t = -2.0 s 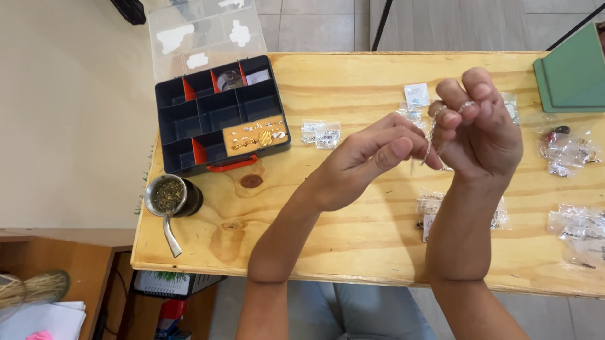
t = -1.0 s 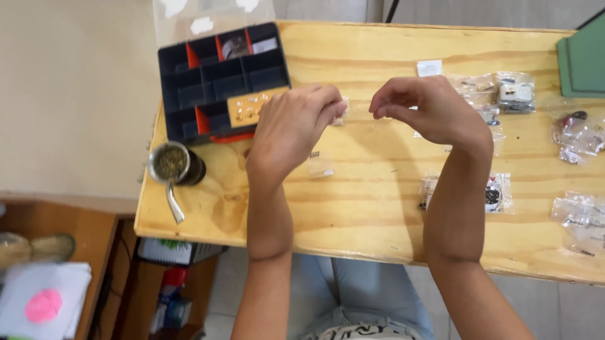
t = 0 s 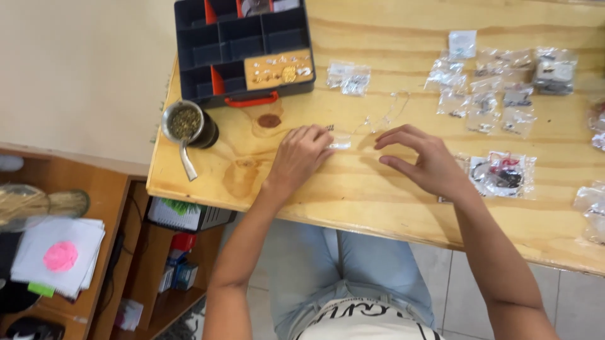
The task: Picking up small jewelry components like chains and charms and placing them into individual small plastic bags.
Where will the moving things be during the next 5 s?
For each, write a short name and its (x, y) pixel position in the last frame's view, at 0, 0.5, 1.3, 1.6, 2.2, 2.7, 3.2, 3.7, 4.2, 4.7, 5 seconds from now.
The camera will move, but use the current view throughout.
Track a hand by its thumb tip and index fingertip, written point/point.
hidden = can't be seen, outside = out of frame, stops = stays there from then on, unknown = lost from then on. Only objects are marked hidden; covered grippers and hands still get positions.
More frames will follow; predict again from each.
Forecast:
thin silver chain: (386, 113) (386, 113) (386, 113) (386, 113) (386, 113) (386, 113) (386, 113) (376, 129) (377, 123) (460, 87) outside
small clear plastic bag with label: (337, 138) (391, 85) (443, 65) (435, 59) (441, 69) (422, 52) (388, 57) (338, 75) (358, 65) (377, 55) (395, 66)
left hand: (331, 149)/(328, 140) (372, 66)/(369, 78) (429, 72)/(434, 70) (416, 99)/(406, 72) (397, 73)/(397, 72) (401, 49)/(397, 47) (392, 38)/(389, 45) (344, 43)/(354, 35) (337, 45)/(342, 38) (383, 82)/(371, 59) (397, 93)/(378, 74)
right hand: (380, 161)/(376, 146) (398, 87)/(396, 62) (435, 76)/(422, 71) (454, 58)/(437, 60) (435, 92)/(424, 91) (413, 67)/(433, 67) (396, 74)/(422, 70) (375, 139)/(380, 127) (371, 129)/(370, 127) (444, 40)/(465, 34) outside/(479, 3)

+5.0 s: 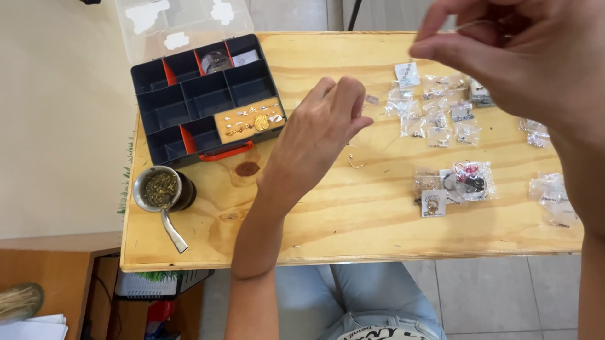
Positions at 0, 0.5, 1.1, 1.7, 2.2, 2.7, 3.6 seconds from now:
thin silver chain: (463, 28) (466, 76) (406, 126) (393, 130) (400, 111) (390, 115) (408, 96)
left hand: (368, 122)/(351, 110) (373, 124)/(356, 116) (373, 126)/(361, 116) (373, 117)/(368, 110) (374, 121)/(373, 89) (371, 115)/(370, 93) (365, 103)/(358, 104)
right hand: (405, 41)/(426, 44) (420, 20)/(449, 28) (382, 80)/(395, 79) (381, 116)/(386, 98) (394, 100)/(399, 98) (380, 98)/(384, 97) (440, 70)/(443, 88)

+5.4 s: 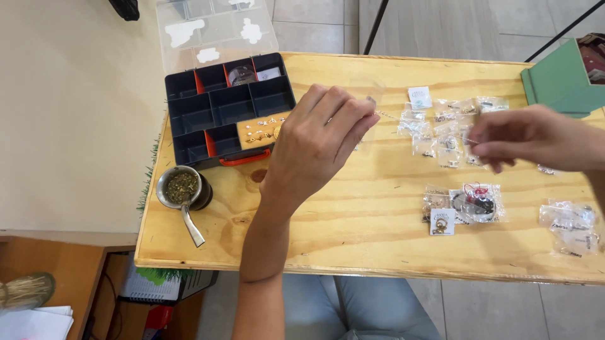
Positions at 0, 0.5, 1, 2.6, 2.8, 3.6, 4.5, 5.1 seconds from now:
thin silver chain: (416, 126) (423, 98) (433, 58) hidden hidden (344, 174) (383, 120) (386, 109)
small clear plastic bag with label: (372, 102) (404, 126) (404, 123) (403, 121) (403, 124) (346, 146) (381, 105) (389, 93)
left hand: (377, 112)/(366, 115) (408, 136)/(399, 124) (405, 129)/(409, 96) (408, 135)/(386, 119) (411, 138)/(389, 123) (299, 107)/(334, 125) (386, 103)/(364, 66) (378, 95)/(357, 64)

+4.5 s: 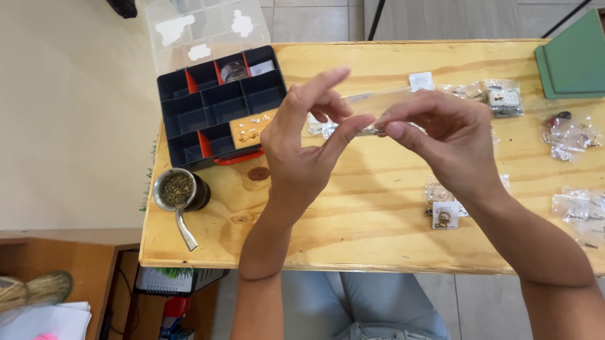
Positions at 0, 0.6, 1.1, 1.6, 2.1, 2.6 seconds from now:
thin silver chain: (369, 131) (373, 119) (373, 119) (363, 130) (348, 132) (334, 138)
small clear plastic bag with label: (367, 115) (376, 101) (376, 108) (378, 119) (354, 118) (334, 135)
left hand: (371, 114)/(342, 76) (362, 104)/(336, 72) (363, 104)/(362, 90) (370, 103)/(369, 103) (349, 102)/(327, 68) (255, 165)/(226, 113)
right hand: (386, 128)/(389, 123) (394, 104)/(422, 61) (390, 109)/(408, 71) (394, 101)/(408, 100) (371, 105)/(376, 99) (328, 135)/(329, 107)

